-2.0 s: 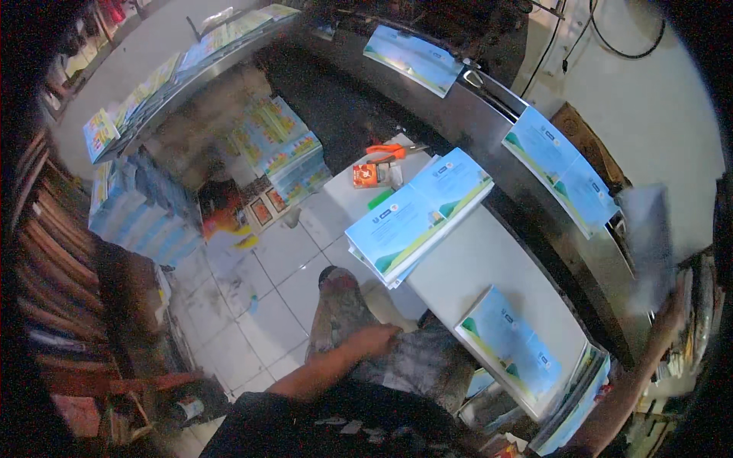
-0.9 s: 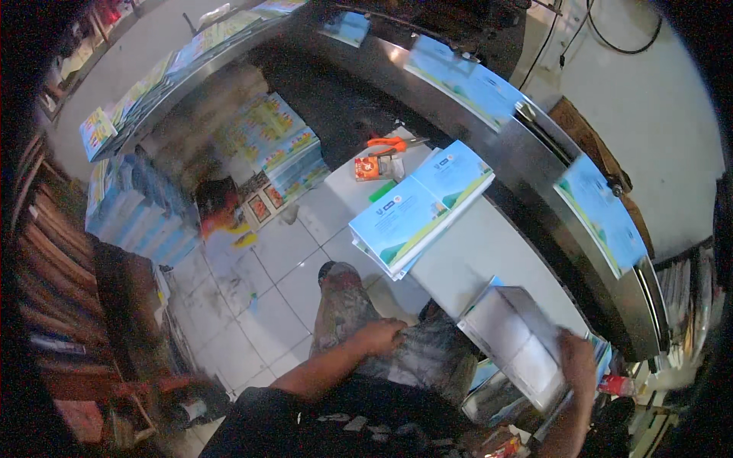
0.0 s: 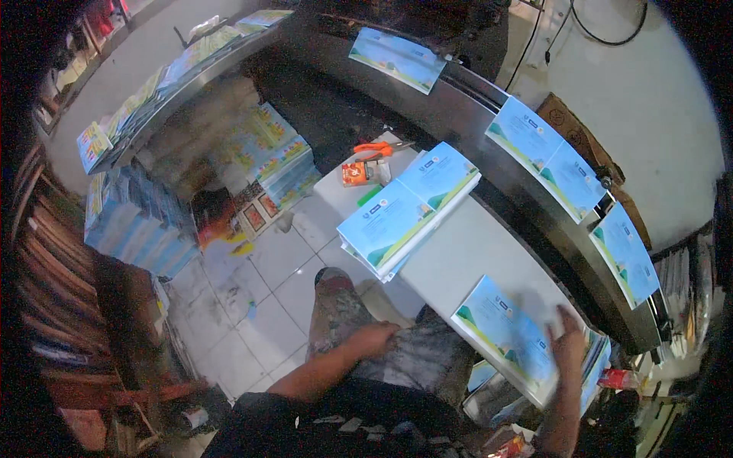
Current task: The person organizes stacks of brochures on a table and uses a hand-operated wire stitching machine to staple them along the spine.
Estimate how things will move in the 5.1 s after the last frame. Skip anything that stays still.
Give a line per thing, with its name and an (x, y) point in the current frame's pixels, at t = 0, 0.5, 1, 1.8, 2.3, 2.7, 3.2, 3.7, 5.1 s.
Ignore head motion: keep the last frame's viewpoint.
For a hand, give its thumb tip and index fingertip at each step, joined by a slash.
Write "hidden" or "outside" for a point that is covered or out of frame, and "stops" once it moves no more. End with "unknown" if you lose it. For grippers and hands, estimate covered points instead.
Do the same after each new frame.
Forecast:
blue folded brochure: (504, 334) (505, 343) (659, 214) (544, 158) stops
left hand: (395, 341)/(397, 329) (396, 340)/(399, 329) (393, 339)/(395, 326) (396, 341)/(397, 327) (396, 340)/(397, 328) (386, 330)/(389, 316) (343, 289)/(328, 272) (335, 284)/(323, 278) (300, 279)/(293, 273)
right hand: (548, 329)/(561, 309) (529, 362)/(529, 342) (658, 255)/(664, 236) (510, 333)/(528, 308) (516, 330)/(530, 309) (510, 328)/(527, 309) (512, 313)/(527, 298) (516, 308)/(529, 291) outside

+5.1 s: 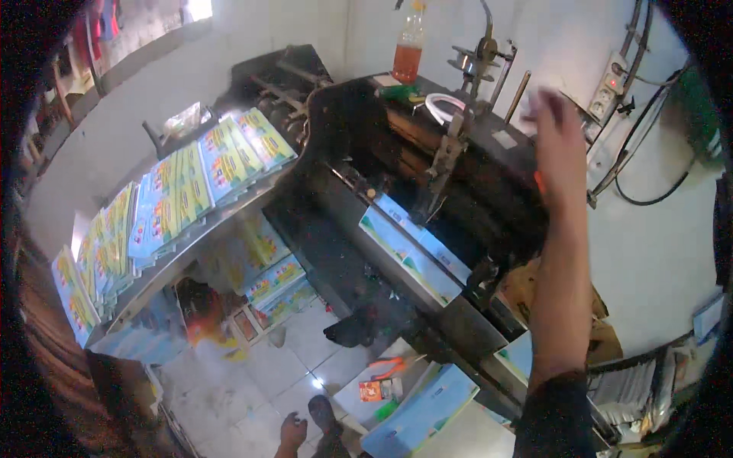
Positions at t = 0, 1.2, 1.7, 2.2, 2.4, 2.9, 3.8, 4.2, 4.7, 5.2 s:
orange-handled pliers: (393, 366) (393, 366) (393, 366) (393, 366) (400, 365) (390, 346) (447, 222) (453, 233) (447, 245) (439, 253)
left hand: (305, 421)/(296, 412) (301, 439)/(299, 440) (296, 433)/(295, 431) (383, 375)/(380, 359) (395, 371)/(391, 354) (391, 359)/(383, 345) (434, 254)/(421, 231) (429, 259)/(418, 232) (415, 229)/(406, 213) (412, 237)/(417, 233)
right hand: (537, 95)/(540, 94) (519, 53)/(519, 54) (526, 77)/(535, 74) unknown

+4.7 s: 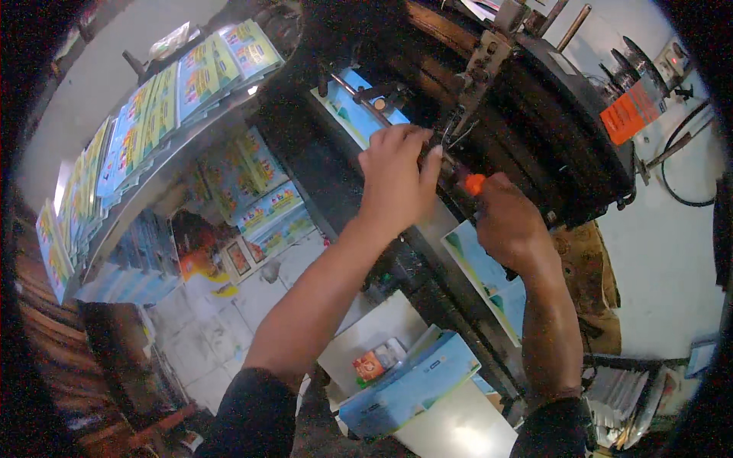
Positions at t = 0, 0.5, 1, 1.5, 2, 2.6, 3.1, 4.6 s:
orange-handled pliers: (473, 183) (461, 192) (467, 164) (460, 143) (458, 153) (492, 184) (491, 165) (480, 157)
left hand: (433, 154)/(422, 131) (428, 167)/(434, 163) (414, 170)/(420, 166) (418, 168)/(423, 166) (418, 169)/(421, 166) (353, 312)/(343, 292) (357, 325)/(352, 315) (356, 325)/(351, 322)
right hand: (496, 210)/(493, 200) (494, 213)/(476, 200) (501, 198)/(482, 168) (472, 174)/(470, 154) (451, 165)/(467, 156) (495, 210)/(503, 197) (493, 187)/(501, 169) (482, 177)/(495, 164)

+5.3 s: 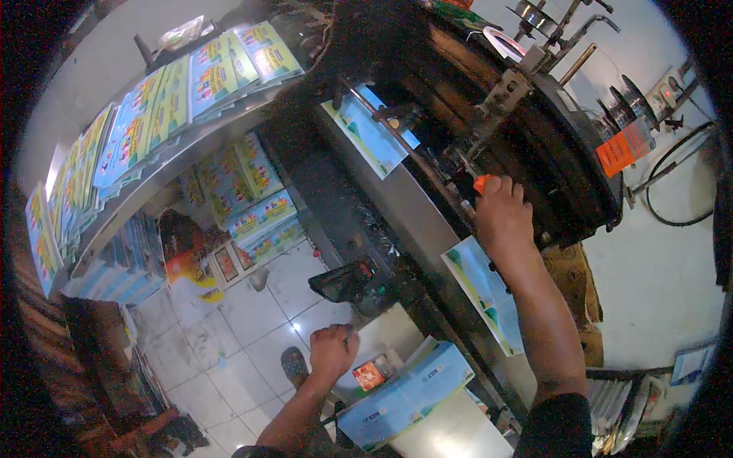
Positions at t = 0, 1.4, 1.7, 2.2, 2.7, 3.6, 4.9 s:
orange-handled pliers: (481, 183) (483, 188) (491, 186) (481, 183) (488, 185) (487, 249) (432, 197)
right hand: (488, 198)/(496, 189) (489, 201)/(498, 193) (479, 205)/(506, 188) (489, 199)/(498, 188) (497, 198)/(503, 190) (461, 255)/(474, 237) (437, 195)/(430, 189)

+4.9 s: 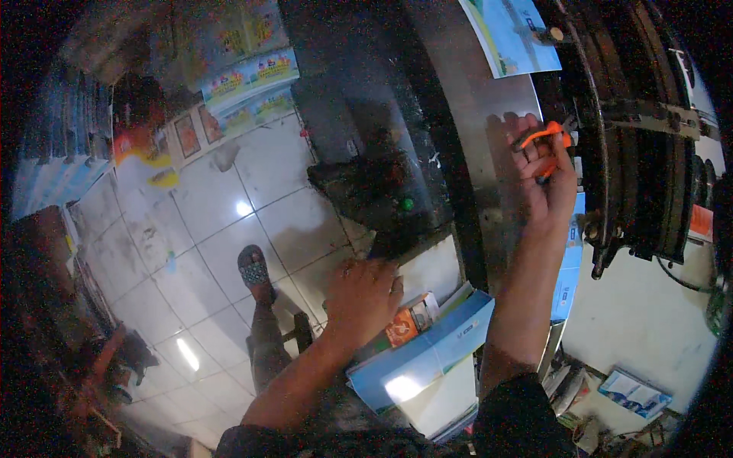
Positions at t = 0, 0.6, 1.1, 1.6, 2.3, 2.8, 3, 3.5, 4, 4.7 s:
orange-handled pliers: (550, 135) (538, 163) (533, 170) (524, 171) (320, 329) (397, 326) (404, 280) (422, 277) (415, 281) (415, 281)
stack of blue brochures: (423, 350) (423, 350) (423, 350) (423, 350) (423, 350) (423, 350) (423, 350) (423, 350) (408, 346) (435, 403)
left hand: (398, 283)/(391, 269) (395, 282)/(387, 266) (392, 279)/(372, 263) (384, 276)/(367, 264) (386, 273)/(370, 259) (410, 340)/(398, 311) (407, 294)/(401, 269) (411, 291)/(414, 261) (322, 395)/(306, 374) (422, 397)/(424, 368)
right hand: (558, 137)/(546, 123) (540, 155)/(527, 153) (532, 164)/(519, 157) (523, 165)/(508, 157) (310, 331)/(297, 337) (373, 398)/(388, 347) (418, 406)/(417, 372) (484, 332)/(496, 314) (467, 334)/(475, 310) (460, 417)/(465, 404)

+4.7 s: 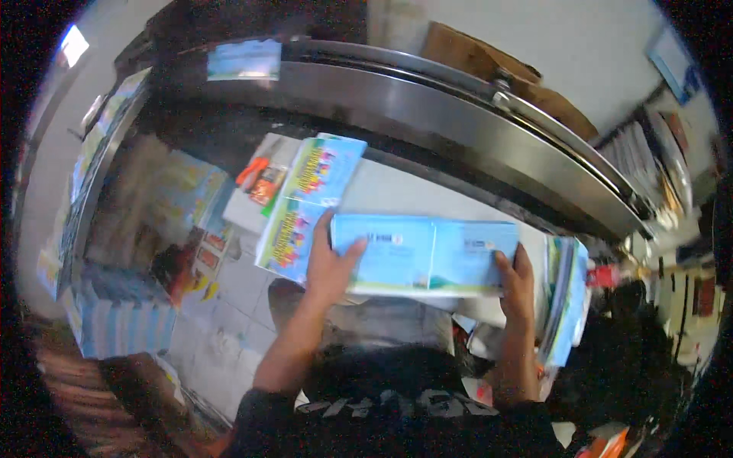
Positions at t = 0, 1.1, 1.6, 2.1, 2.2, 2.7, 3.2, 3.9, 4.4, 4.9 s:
blue folded brochure: hidden (442, 242) (400, 60) (406, 77) stops
blue folded brochure: hidden hidden (432, 255) (432, 255) (439, 253) (597, 81) (545, 137) (434, 87) stops
blue folded brochure: hidden hidden hidden hidden hidden (436, 254) (436, 254) (473, 195) (565, 148) (508, 123)
left hand: (364, 243)/(328, 211) (436, 315)/(432, 287) (372, 327)/(368, 304) (363, 310)/(361, 292) (371, 310)/(369, 295) (367, 312)/(362, 303) (374, 321)/(374, 308) (373, 317)/(371, 309) (377, 315)/(376, 305) (378, 314)/(373, 305)
right hand: (499, 253)/(504, 238) (474, 208)/(471, 189) (407, 81)/(401, 68) (434, 289)/(439, 251) (444, 299)/(447, 268) (616, 147)/(611, 118) (554, 189)/(550, 171) (546, 204)/(543, 190) (574, 185)/(575, 168) (453, 297)/(451, 264)

